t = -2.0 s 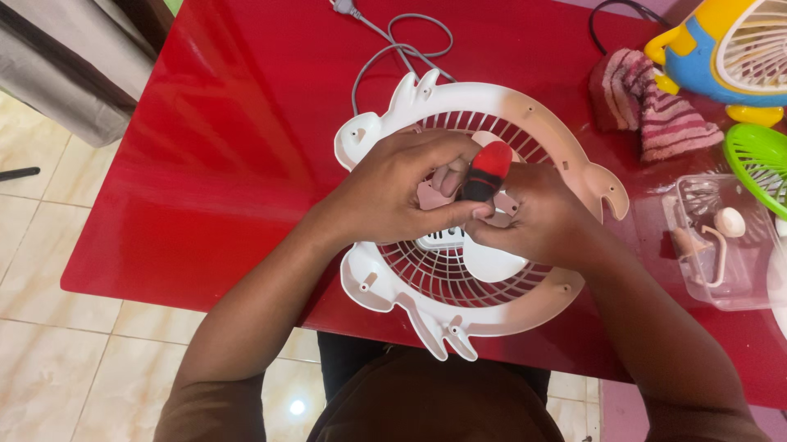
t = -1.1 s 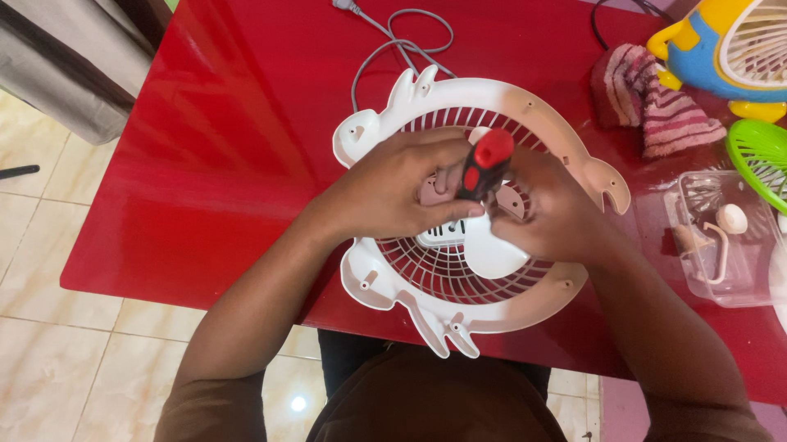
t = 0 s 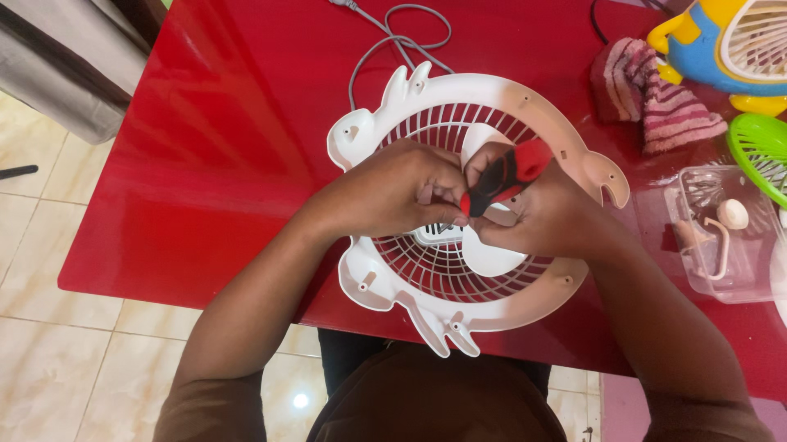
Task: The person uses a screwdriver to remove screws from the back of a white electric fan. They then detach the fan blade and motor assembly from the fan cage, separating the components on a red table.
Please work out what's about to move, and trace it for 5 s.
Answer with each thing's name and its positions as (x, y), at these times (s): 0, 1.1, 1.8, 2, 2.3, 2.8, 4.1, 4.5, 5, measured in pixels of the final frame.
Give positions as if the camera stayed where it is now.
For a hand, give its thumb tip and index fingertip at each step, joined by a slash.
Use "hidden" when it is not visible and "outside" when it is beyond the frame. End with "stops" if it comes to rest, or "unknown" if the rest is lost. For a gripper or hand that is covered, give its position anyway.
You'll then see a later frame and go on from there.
red and black screwdriver: (502, 179) (487, 171) (481, 171) stops
left hand: (461, 223)/(465, 213) (466, 216)/(463, 197) (466, 224)/(437, 204) (468, 223)/(446, 211) (466, 227)/(452, 208) (466, 224)/(456, 203) (467, 227)/(450, 205) (467, 228)/(447, 207) (467, 227)/(444, 205)
right hand: (473, 229)/(480, 195) (470, 204)/(468, 155) (460, 211)/(460, 154) (459, 209)/(463, 151) (461, 206)/(462, 150) (464, 206)/(484, 137) (465, 209)/(487, 138) (470, 206)/(493, 135) (470, 211)/(488, 143)

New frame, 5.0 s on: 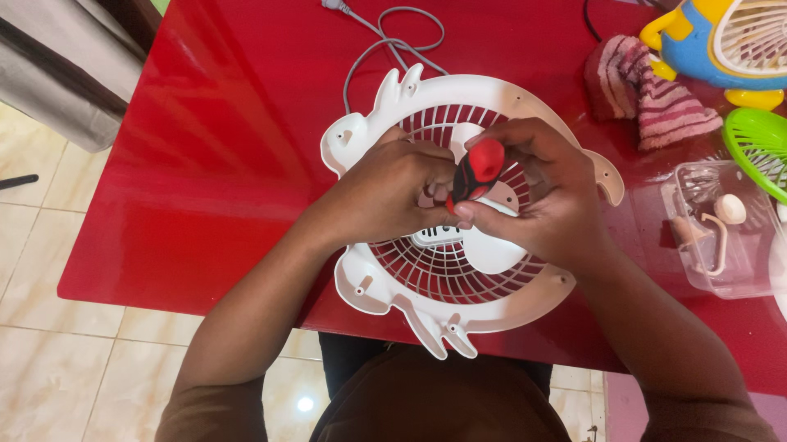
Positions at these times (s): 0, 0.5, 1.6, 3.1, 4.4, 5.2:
left hand: (463, 229)/(440, 207) (466, 228)/(433, 208) (464, 231)/(443, 203) (461, 227)/(439, 203) (464, 239)/(460, 189) (474, 184)/(500, 156)
right hand: (465, 213)/(483, 145) (463, 210)/(483, 140) (464, 210)/(482, 145) (462, 209)/(475, 147) (469, 207)/(482, 149) (460, 229)/(455, 193)

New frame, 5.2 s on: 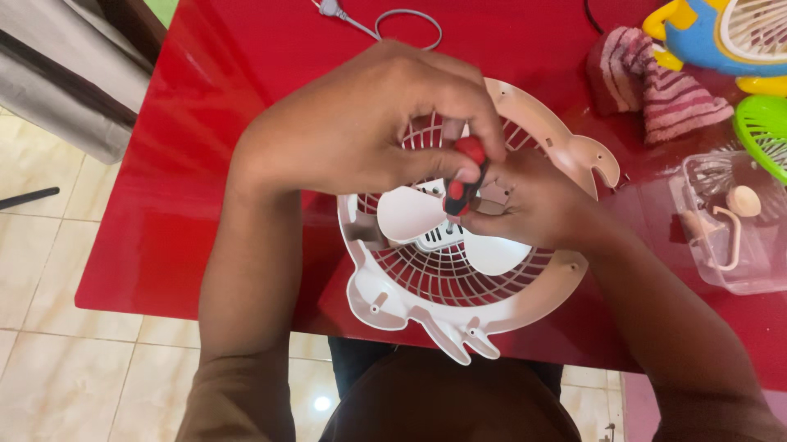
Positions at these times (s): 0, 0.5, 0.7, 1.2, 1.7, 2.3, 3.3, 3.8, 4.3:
left hand: (471, 181)/(496, 152) (480, 182)/(504, 160) (481, 182)/(505, 161) (491, 192)/(523, 148) (491, 186)/(509, 144) (500, 191)/(493, 139) (486, 187)/(493, 143) (482, 179)/(481, 148) (486, 181)/(494, 152)
right hand: (463, 226)/(457, 190) (458, 223)/(460, 180) (459, 224)/(458, 182) (463, 228)/(463, 200) (461, 226)/(467, 198) (461, 225)/(470, 207) (461, 225)/(460, 202) (463, 225)/(462, 197) (466, 224)/(467, 194)

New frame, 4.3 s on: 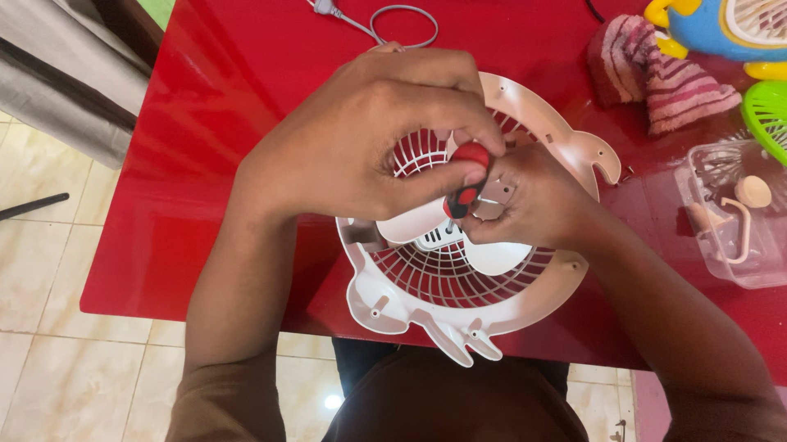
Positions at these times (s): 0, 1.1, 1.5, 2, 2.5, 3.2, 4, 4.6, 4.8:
left hand: (480, 182)/(486, 153) (483, 188)/(482, 148) (495, 205)/(479, 140) (485, 184)/(480, 143) (486, 194)/(457, 142) (490, 196)/(464, 147) (472, 182)/(486, 151) (482, 199)/(464, 139) (475, 194)/(480, 144)

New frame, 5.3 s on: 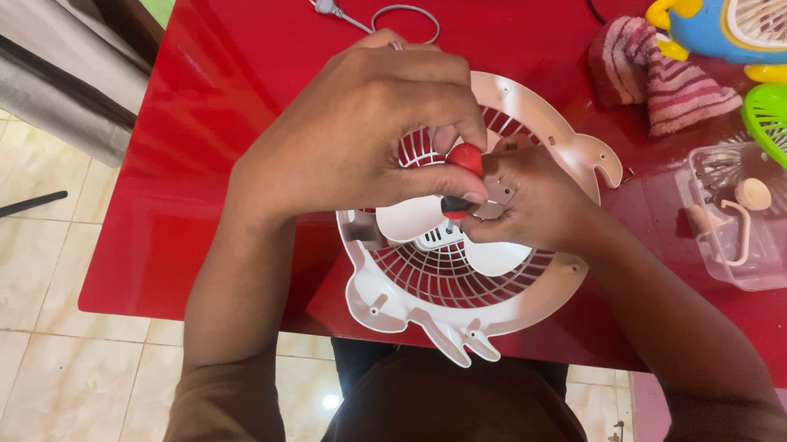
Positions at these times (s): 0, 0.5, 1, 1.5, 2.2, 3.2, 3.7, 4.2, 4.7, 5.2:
left hand: (473, 207)/(466, 151) (477, 210)/(467, 148) (480, 207)/(452, 154) (484, 211)/(471, 159) (478, 199)/(466, 162) (476, 212)/(458, 162) (476, 213)/(455, 153) (456, 187)/(471, 156) (474, 185)/(460, 159) (481, 198)/(451, 154)

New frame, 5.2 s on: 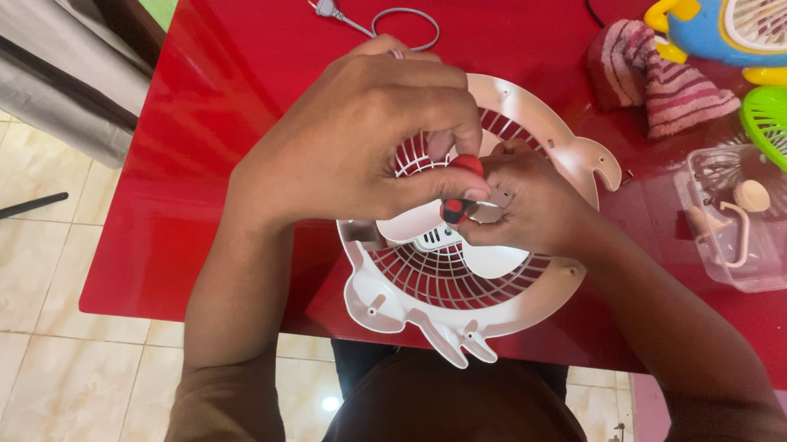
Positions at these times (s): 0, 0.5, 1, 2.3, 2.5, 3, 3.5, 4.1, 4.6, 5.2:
red and black screwdriver: (460, 188) (462, 192) (456, 183) (452, 186) (453, 185) (452, 184) (453, 184) (456, 180) (512, 126) (542, 179)
left hand: (482, 199)/(452, 156) (474, 204)/(478, 176) (486, 192)/(446, 147) (470, 215)/(440, 151) (477, 215)/(436, 146) (477, 218)/(437, 151) (475, 215)/(435, 151) (484, 219)/(445, 144) (422, 104)/(419, 34) (370, 136)/(329, 119)
right hand: (455, 226)/(460, 208) (455, 230)/(454, 205) (454, 226)/(456, 201) (453, 232)/(468, 209) (457, 232)/(457, 206) (457, 232)/(466, 208) (457, 231)/(466, 207) (459, 227)/(463, 204) (481, 178)/(487, 151) (480, 200)/(492, 181)

